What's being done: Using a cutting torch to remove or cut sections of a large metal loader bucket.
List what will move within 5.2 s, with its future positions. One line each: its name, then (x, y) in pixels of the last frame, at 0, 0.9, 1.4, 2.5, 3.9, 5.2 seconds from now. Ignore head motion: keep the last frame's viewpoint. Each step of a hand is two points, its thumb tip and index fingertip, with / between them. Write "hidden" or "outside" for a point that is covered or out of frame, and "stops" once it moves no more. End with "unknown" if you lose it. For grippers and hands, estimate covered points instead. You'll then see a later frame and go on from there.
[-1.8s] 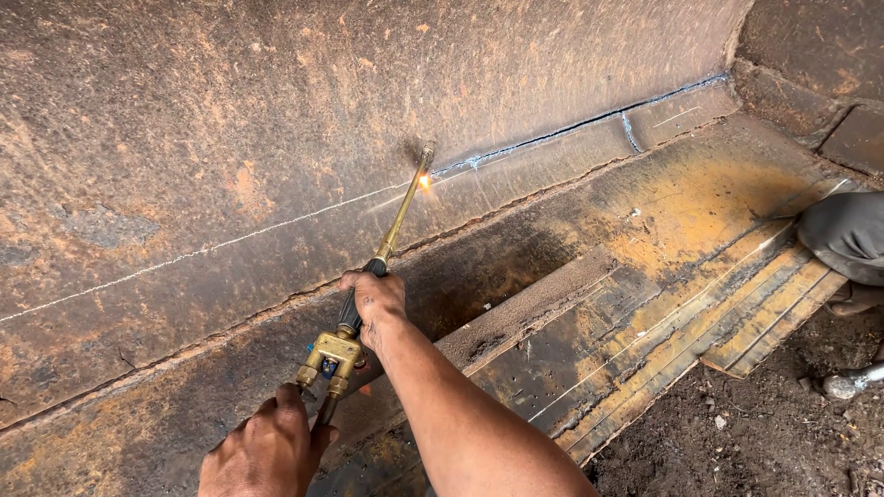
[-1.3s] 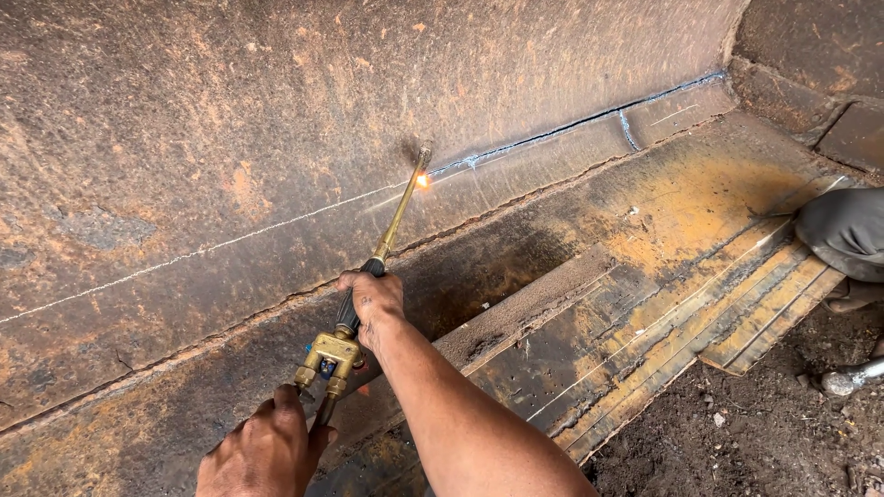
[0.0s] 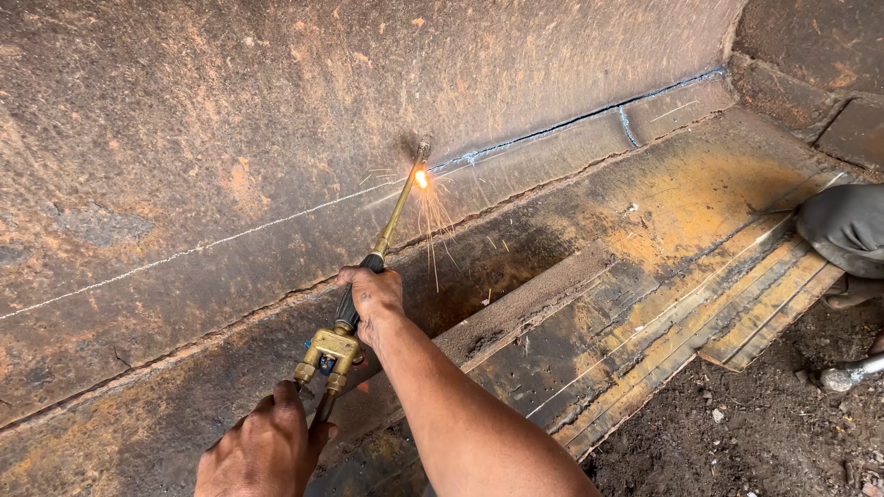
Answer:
left hand: (328, 434)/(280, 394) (327, 432)/(280, 401) (327, 432)/(281, 396) (323, 436)/(279, 399) (323, 439)/(279, 412) (323, 441)/(281, 420)

